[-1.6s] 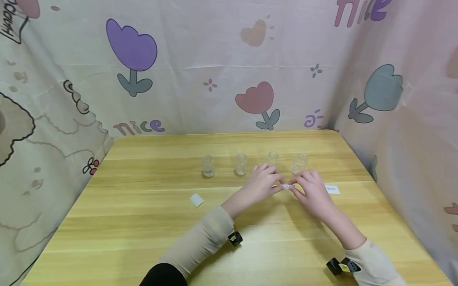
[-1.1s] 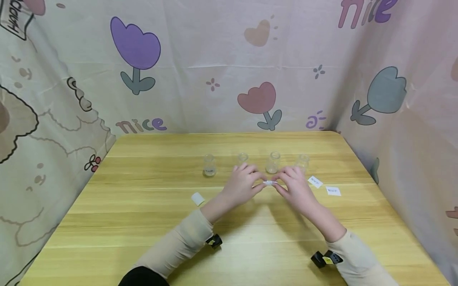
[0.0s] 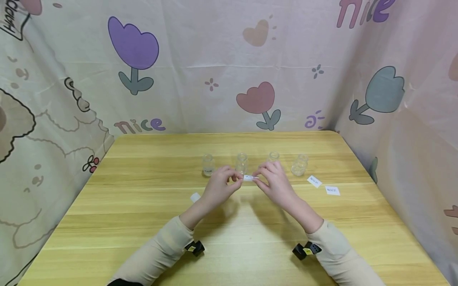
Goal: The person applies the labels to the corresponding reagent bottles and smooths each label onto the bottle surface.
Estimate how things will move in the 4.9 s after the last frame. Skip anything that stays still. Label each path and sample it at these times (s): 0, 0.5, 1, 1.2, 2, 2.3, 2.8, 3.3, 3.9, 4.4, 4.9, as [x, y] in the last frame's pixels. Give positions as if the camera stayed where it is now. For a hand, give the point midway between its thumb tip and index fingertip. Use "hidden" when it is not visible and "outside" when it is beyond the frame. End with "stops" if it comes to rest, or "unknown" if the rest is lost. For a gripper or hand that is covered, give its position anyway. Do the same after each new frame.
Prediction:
white label backing paper: hidden hidden hidden hidden hidden hidden [236, 177] [219, 183] [207, 192] [225, 198] [233, 200]
left hand: [238, 183] [239, 180] [240, 179] [241, 179] [237, 180] [234, 180] [224, 181] [206, 188] [195, 194] [214, 199] [220, 198]
right hand: [249, 180] [244, 179] [243, 178] [244, 178] [249, 178] [252, 177] [256, 178] [260, 177] [257, 178] stops

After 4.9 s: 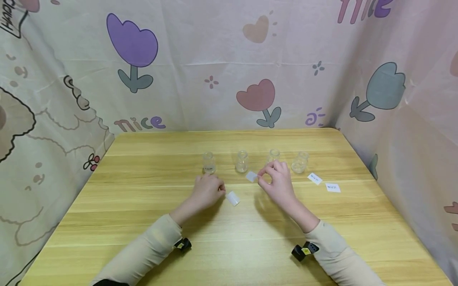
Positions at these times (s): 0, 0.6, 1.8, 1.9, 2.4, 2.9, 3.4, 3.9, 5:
white adhesive label with writing: [251, 176] [249, 176] [247, 177] [246, 177] [246, 176] [245, 178] [242, 171] [242, 169] [242, 168]
left hand: [220, 195] [239, 181] [239, 178] [239, 178] [238, 176] [235, 177] [235, 173] [234, 169] [231, 170]
right hand: [255, 179] [252, 178] [246, 179] [246, 180] [248, 179] [247, 179] [243, 173] [244, 169] [247, 164]

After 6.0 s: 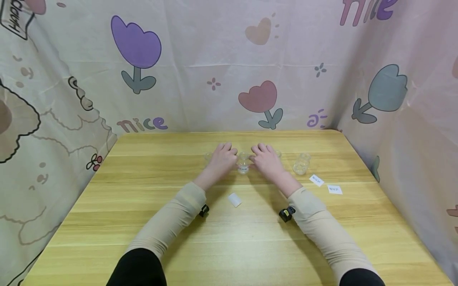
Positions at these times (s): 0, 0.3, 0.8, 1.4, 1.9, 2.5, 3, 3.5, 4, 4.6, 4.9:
left hand: [232, 165] [233, 165] [233, 165] [229, 165] [234, 165] [256, 167] [279, 174] [298, 176] [304, 177] [307, 182] [309, 183]
right hand: [246, 164] [247, 166] [248, 166] [252, 164] [262, 163] [291, 170] [318, 173] [326, 175] [319, 180] [317, 183] [316, 184]

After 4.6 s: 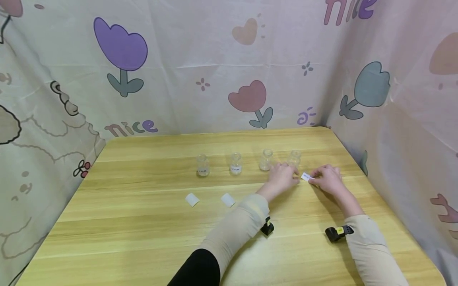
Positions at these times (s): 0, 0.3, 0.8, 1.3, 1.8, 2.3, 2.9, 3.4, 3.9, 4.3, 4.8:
white adhesive label with writing: [306, 177] [305, 179] [305, 180] [304, 177] [300, 178] [290, 179] [283, 179] stops
left hand: [298, 179] [300, 180] [301, 181] [301, 179] [295, 178] [285, 178] [276, 179] [275, 177] [275, 180] [276, 181] [276, 187]
right hand: [308, 180] [307, 180] [305, 181] [306, 180] [301, 180] [292, 180] [287, 179] [282, 181] [276, 183] stops

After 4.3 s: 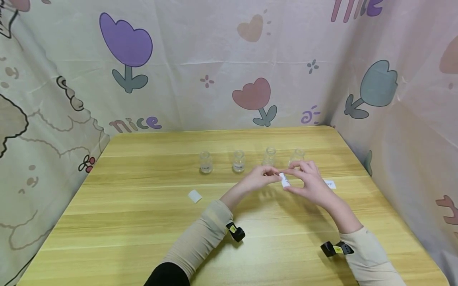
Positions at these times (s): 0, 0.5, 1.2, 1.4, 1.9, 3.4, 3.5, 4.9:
white label backing paper: hidden hidden hidden hidden hidden [268, 177] [266, 177] [259, 196]
left hand: [279, 179] [279, 185] [278, 184] [278, 184] [279, 182] [259, 183] [258, 183] [250, 193]
right hand: [280, 182] [280, 181] [282, 181] [282, 182] [284, 181] [291, 179] [291, 180] [286, 184]

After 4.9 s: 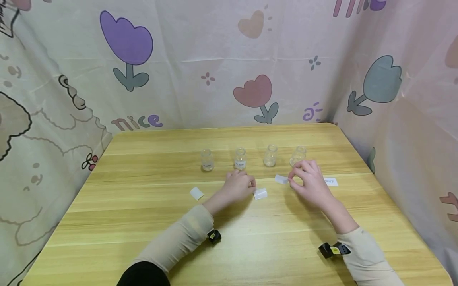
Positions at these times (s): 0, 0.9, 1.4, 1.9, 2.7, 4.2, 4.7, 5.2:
white adhesive label with writing: [281, 180] [278, 177] [279, 172] [277, 172] [275, 171] [273, 163] stops
left hand: [252, 191] [276, 184] [276, 181] [277, 179] [270, 171] [264, 164] stops
right hand: [287, 182] [283, 180] [281, 179] [281, 172] [277, 172] [274, 162] [274, 162] [274, 158]

